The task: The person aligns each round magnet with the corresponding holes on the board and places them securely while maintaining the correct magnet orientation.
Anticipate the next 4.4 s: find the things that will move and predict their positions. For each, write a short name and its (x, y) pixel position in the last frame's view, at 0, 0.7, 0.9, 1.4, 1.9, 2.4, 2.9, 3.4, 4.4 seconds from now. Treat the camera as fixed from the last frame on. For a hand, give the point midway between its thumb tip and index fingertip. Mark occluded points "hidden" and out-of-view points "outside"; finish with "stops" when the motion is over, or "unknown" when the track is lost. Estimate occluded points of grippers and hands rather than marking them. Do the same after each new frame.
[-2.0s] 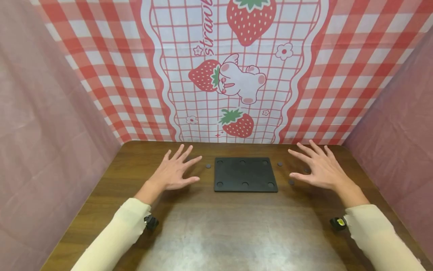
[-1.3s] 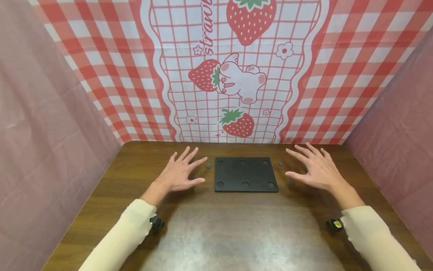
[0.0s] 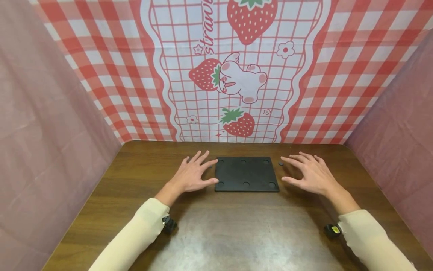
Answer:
left hand: (222, 170) (226, 173) (228, 173) stops

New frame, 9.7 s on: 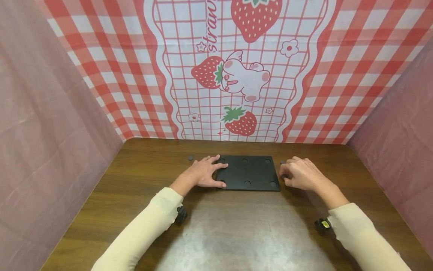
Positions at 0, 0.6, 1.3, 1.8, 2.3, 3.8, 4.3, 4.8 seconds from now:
small round gray magnet: (283, 177) (279, 177) (274, 176) (269, 176) (265, 176) (251, 177) (248, 179) (248, 182)
right hand: (286, 179) (282, 178) (278, 177) (273, 177) (268, 177) (256, 179) (253, 181) (252, 183)

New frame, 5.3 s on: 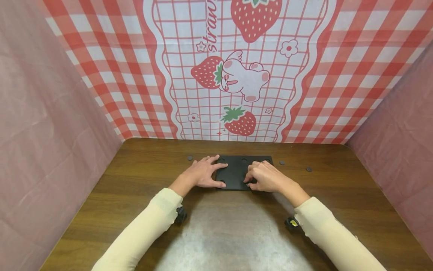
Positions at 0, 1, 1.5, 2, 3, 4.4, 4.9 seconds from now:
right hand: (250, 184) (249, 184) (250, 184) (250, 182) (258, 181) (271, 175) (276, 172)

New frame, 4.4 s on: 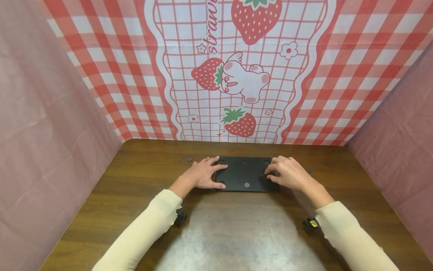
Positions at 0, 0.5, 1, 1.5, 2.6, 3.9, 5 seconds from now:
right hand: (270, 176) (276, 173) (279, 170) (281, 167) (282, 160) (281, 165) (283, 165)

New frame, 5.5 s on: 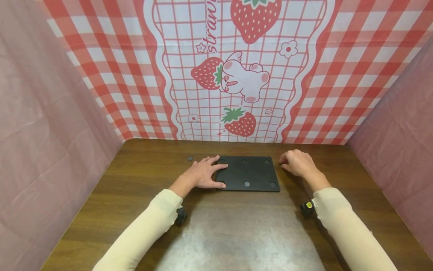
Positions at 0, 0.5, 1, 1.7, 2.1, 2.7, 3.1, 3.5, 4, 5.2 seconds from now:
small round gray magnet: (281, 163) (282, 164) (282, 163) (282, 162) (282, 161) (278, 160) (276, 160) (274, 159) (270, 160) (266, 161)
right hand: (285, 165) (285, 165) (284, 165) (285, 163) (284, 162) (281, 161) (279, 160) (277, 159) (273, 160) (269, 161)

